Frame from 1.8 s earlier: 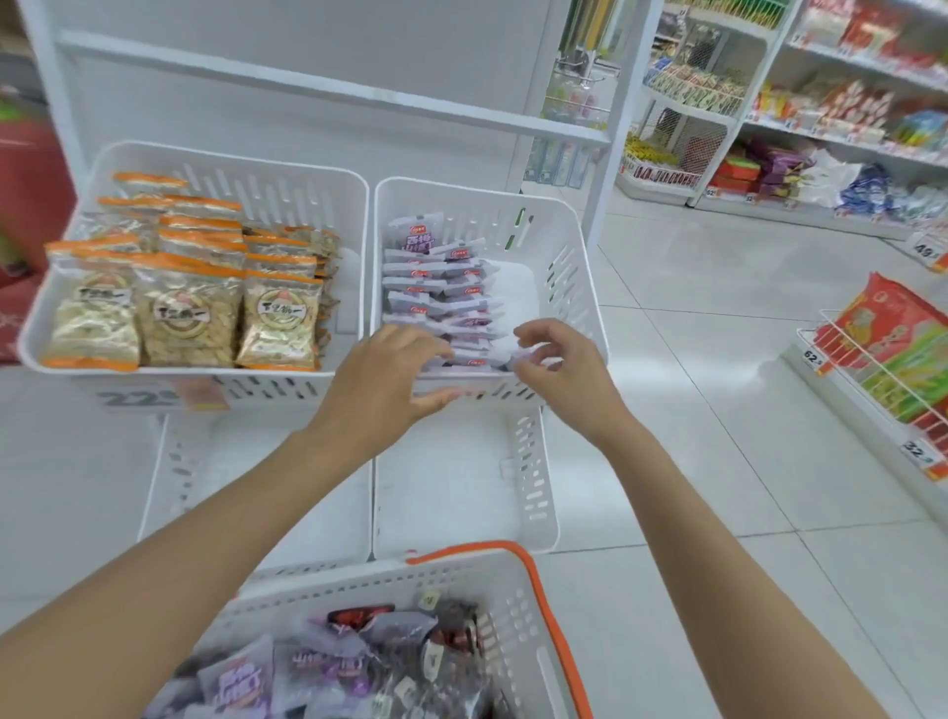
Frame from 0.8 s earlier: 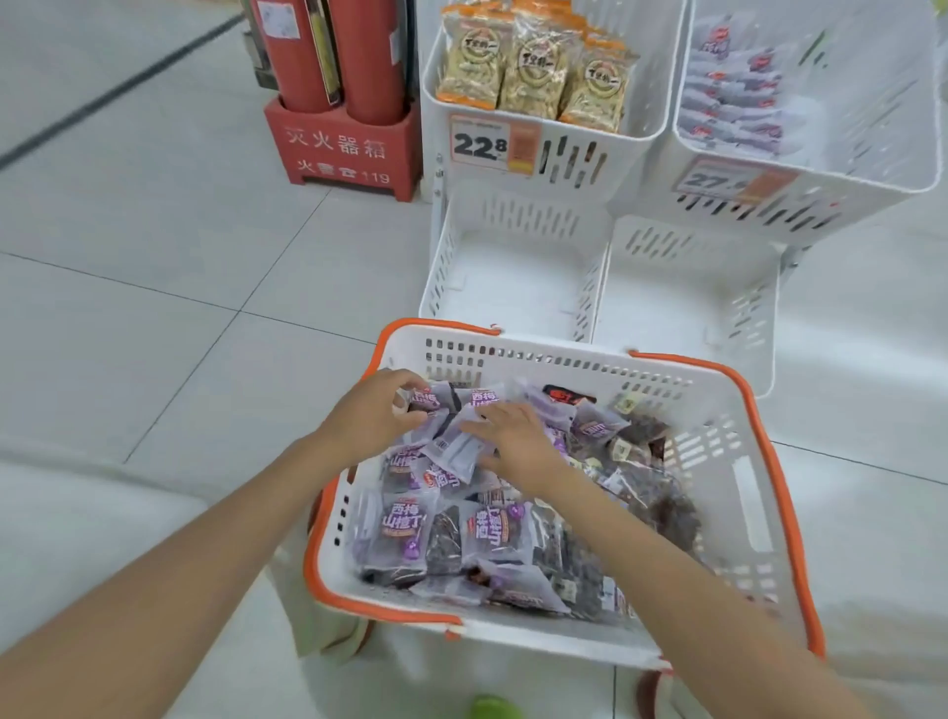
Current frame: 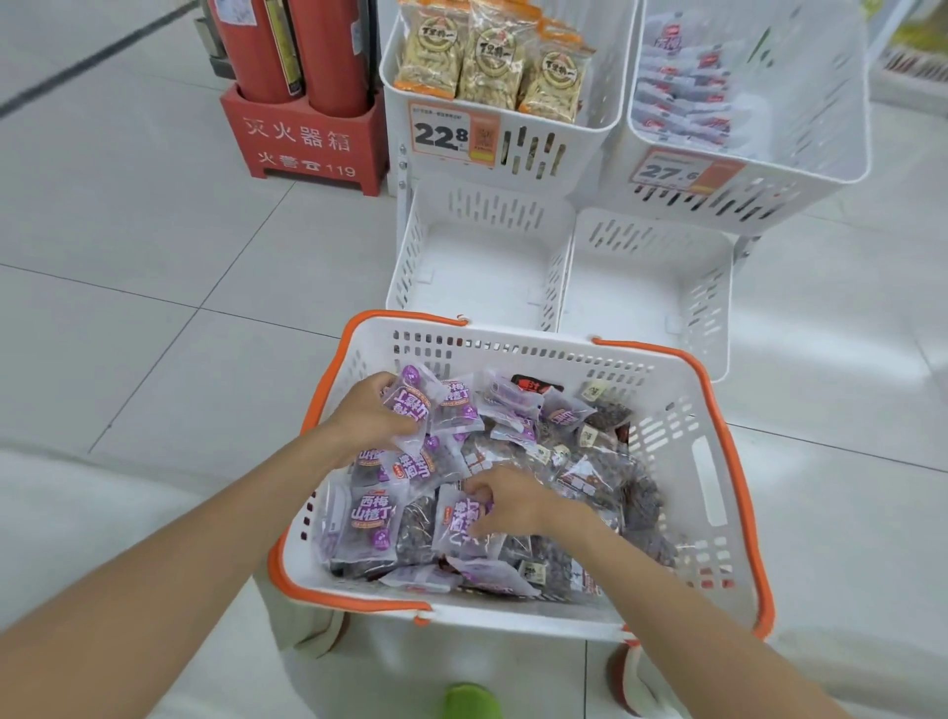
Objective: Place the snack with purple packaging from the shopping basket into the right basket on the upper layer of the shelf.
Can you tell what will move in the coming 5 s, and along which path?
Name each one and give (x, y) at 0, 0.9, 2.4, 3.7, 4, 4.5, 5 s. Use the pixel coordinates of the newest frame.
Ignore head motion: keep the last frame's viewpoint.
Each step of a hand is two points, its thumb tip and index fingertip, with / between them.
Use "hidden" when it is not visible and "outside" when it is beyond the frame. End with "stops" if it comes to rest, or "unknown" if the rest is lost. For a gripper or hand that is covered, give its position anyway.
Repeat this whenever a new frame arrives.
bunch of purple snack packets: (413, 400) (525, 339) (770, 132) hidden hidden hidden hidden
bunch of purple snack packets: hidden hidden hidden (514, 401) (477, 385) (393, 375) (390, 371)
left hand: (419, 426)/(406, 385) (528, 386)/(519, 333) (722, 147)/(700, 132) (419, 379)/(414, 365) (469, 396)/(452, 340) (401, 373)/(398, 363) (394, 371)/(389, 350)
right hand: (471, 533)/(475, 513) (515, 353)/(539, 320) (748, 146)/(745, 143) (509, 433)/(499, 415) (509, 348)/(520, 372) (455, 440)/(449, 395) (432, 438)/(453, 394)

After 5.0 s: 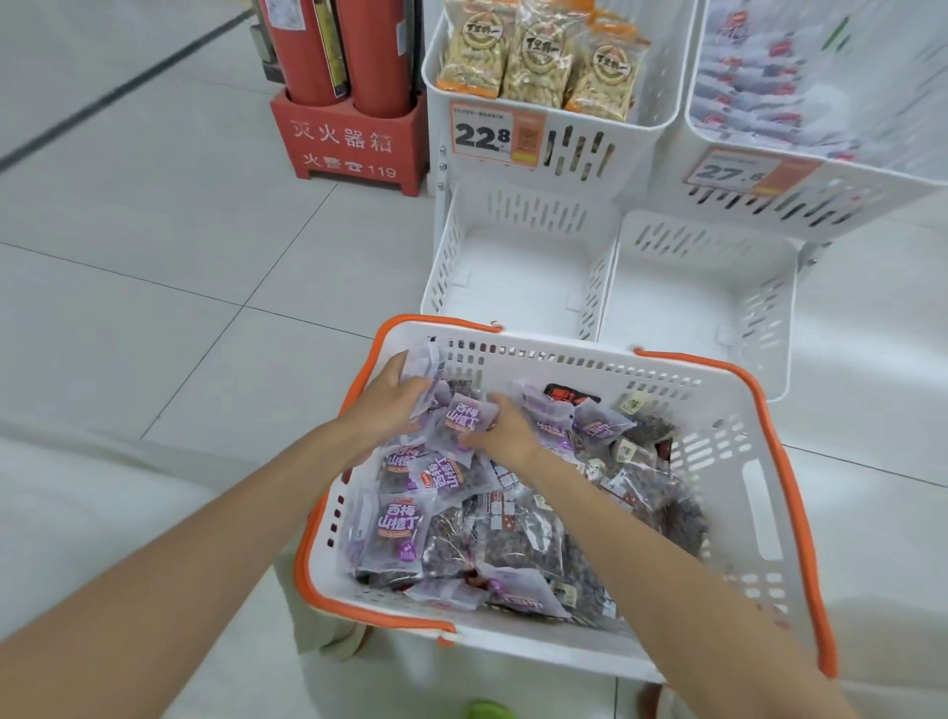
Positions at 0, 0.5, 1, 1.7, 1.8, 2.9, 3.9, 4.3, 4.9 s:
bunch of purple snack packets: (422, 378) (476, 325) (538, 355) (565, 360) (572, 357) (927, 49) (834, 114) (839, 107) (839, 107)
left hand: (427, 378)/(422, 356) (465, 348)/(455, 305) (560, 360)/(536, 320) (537, 311)/(550, 333) (542, 298)/(564, 331) (817, 138)/(807, 74) (791, 135)/(782, 98) (792, 106)/(793, 73) (489, 381)/(487, 356)
right hand: (462, 447)/(486, 402) (496, 347)/(499, 322) (553, 341)/(551, 328) (578, 368)/(586, 344) (586, 366)/(609, 312) (925, 74)/(933, 33) (839, 133)/(826, 99) (883, 112)/(892, 62) (571, 424)/(569, 397)

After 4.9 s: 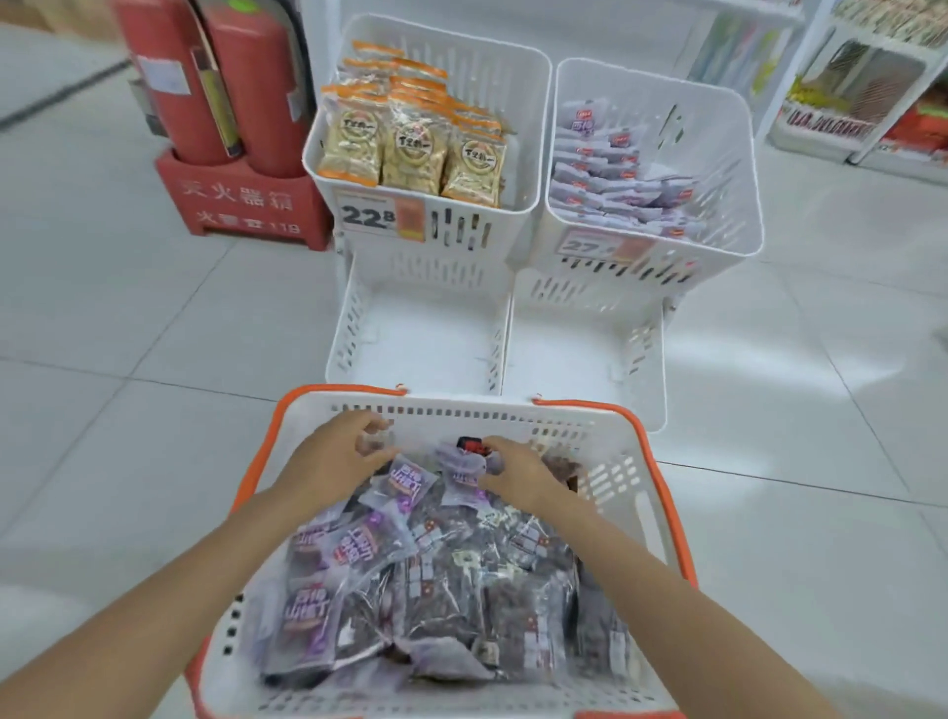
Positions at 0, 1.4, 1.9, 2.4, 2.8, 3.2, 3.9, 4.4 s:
bunch of purple snack packets: (403, 482) (412, 439) (572, 317) (723, 106) (667, 158) stops
left hand: (391, 451)/(389, 424) (419, 472)/(416, 437) (586, 372)/(557, 289) (642, 216)/(623, 150) (634, 193)/(622, 148) (631, 189)/(609, 153) (415, 454)/(408, 425) (401, 479)/(393, 441)
right hand: (478, 480)/(475, 451) (423, 448)/(419, 425) (558, 362)/(554, 275) (713, 123)/(735, 88) (668, 172)/(665, 147) (675, 176)/(686, 128) (510, 477)/(511, 455) (505, 451)/(508, 459)

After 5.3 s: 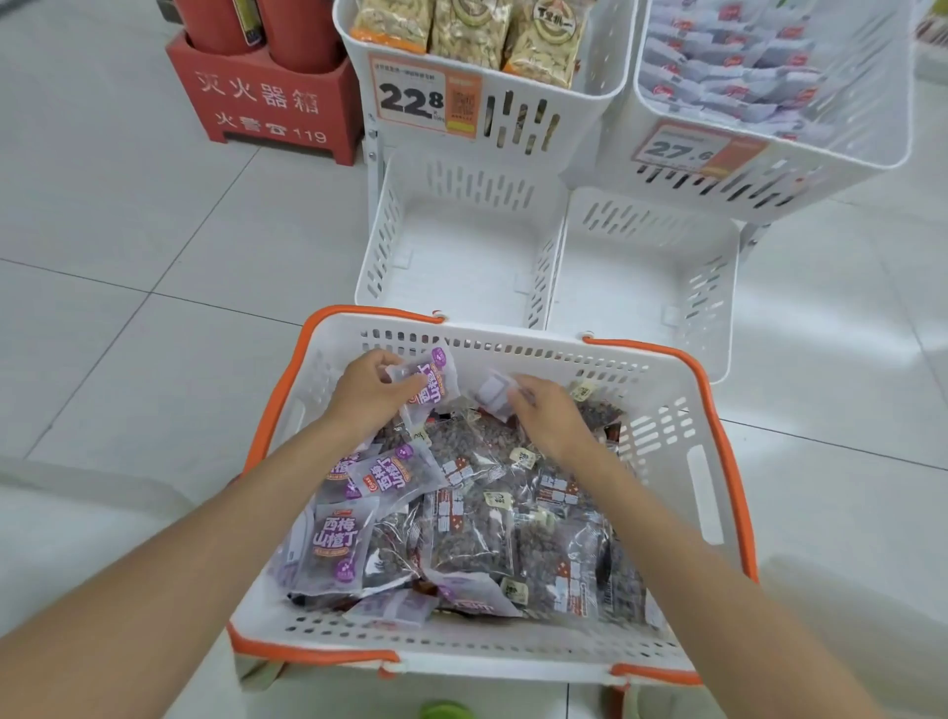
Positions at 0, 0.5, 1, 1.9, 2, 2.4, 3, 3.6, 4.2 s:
bunch of purple snack packets: (427, 385) (472, 359) (516, 300) (691, 21) (695, 28) (682, 31) (699, 9) stops
bunch of purple snack packets: (391, 474) (391, 474) (391, 474) (391, 474) (391, 474) (391, 474) (391, 474) (384, 467) (407, 454)
left hand: (425, 374)/(407, 365) (475, 328)/(473, 361) (528, 288)/(506, 261) (667, 75)/outside (666, 70)/outside (665, 69)/outside (576, 195)/(574, 150) (332, 423)/(325, 381) (339, 431)/(330, 390)
right hand: (512, 389)/(497, 378) (485, 383)/(486, 348) (512, 324)/(513, 284) (683, 26)/(687, 29) (689, 22)/(697, 33) (685, 32)/(689, 35) (635, 182)/(643, 147) (401, 476)/(390, 436) (427, 442)/(428, 449)

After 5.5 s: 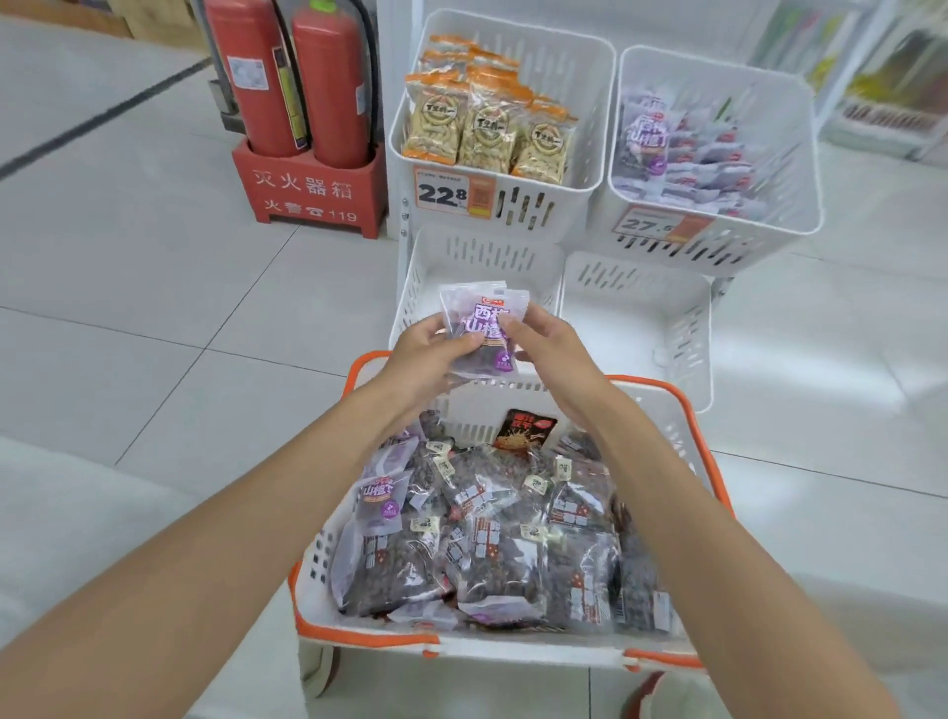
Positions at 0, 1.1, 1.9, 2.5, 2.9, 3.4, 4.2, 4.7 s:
bunch of purple snack packets: (483, 329) (658, 159) stops
bunch of purple snack packets: hidden hidden (504, 604) (494, 521) (421, 454) (419, 441) (525, 404) (655, 262)
left hand: (483, 342)/(481, 329) (641, 164)/(615, 142) (471, 412)/(467, 391) (487, 466)/(479, 443) (426, 456)/(427, 443) (417, 451)/(404, 426) (520, 410)/(506, 383) (667, 242)/(653, 229)
right hand: (498, 320)/(490, 313) (655, 160)/(661, 161) (519, 477)/(515, 456) (506, 496)/(515, 521) (430, 585)/(432, 543) (487, 451)/(490, 465) (531, 359)/(527, 348) (655, 268)/(656, 245)

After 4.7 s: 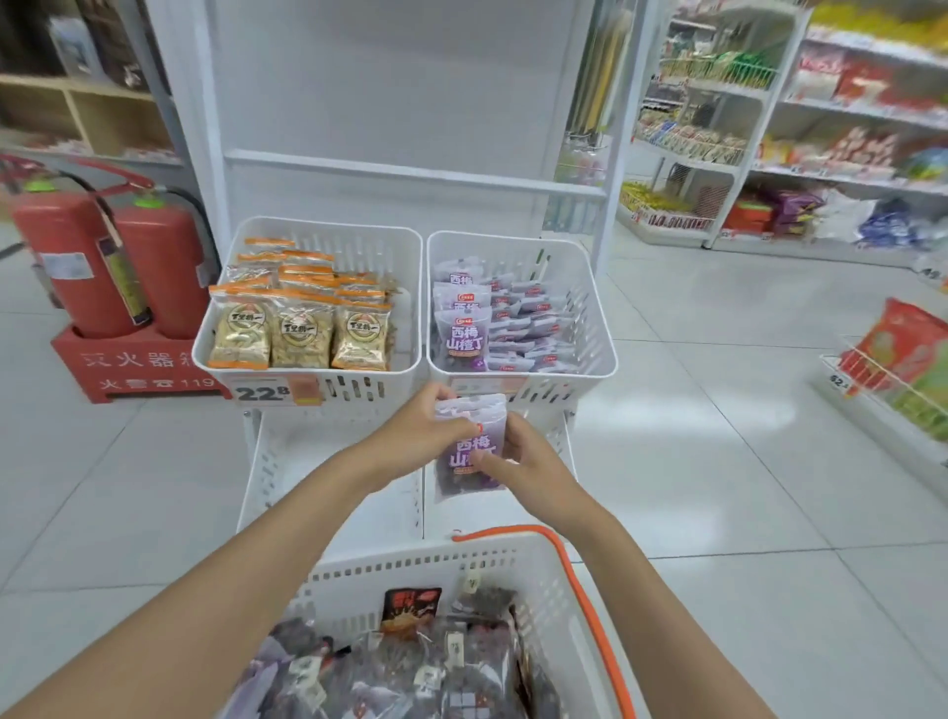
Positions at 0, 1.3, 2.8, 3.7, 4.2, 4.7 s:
bunch of purple snack packets: (471, 443) (519, 316) stops
bunch of purple snack packets: hidden hidden (136, 685) (401, 482) (544, 327) (524, 331)
left hand: (477, 423)/(465, 409) (484, 346)/(464, 288) (131, 696)/(128, 668) (384, 448)/(390, 460) (502, 340)/(461, 279) (493, 353)/(452, 281)
right hand: (470, 451)/(472, 422) (522, 320)/(553, 285) outside/(233, 682) (390, 479)/(443, 418) (531, 319)/(563, 291) (515, 326)/(537, 294)

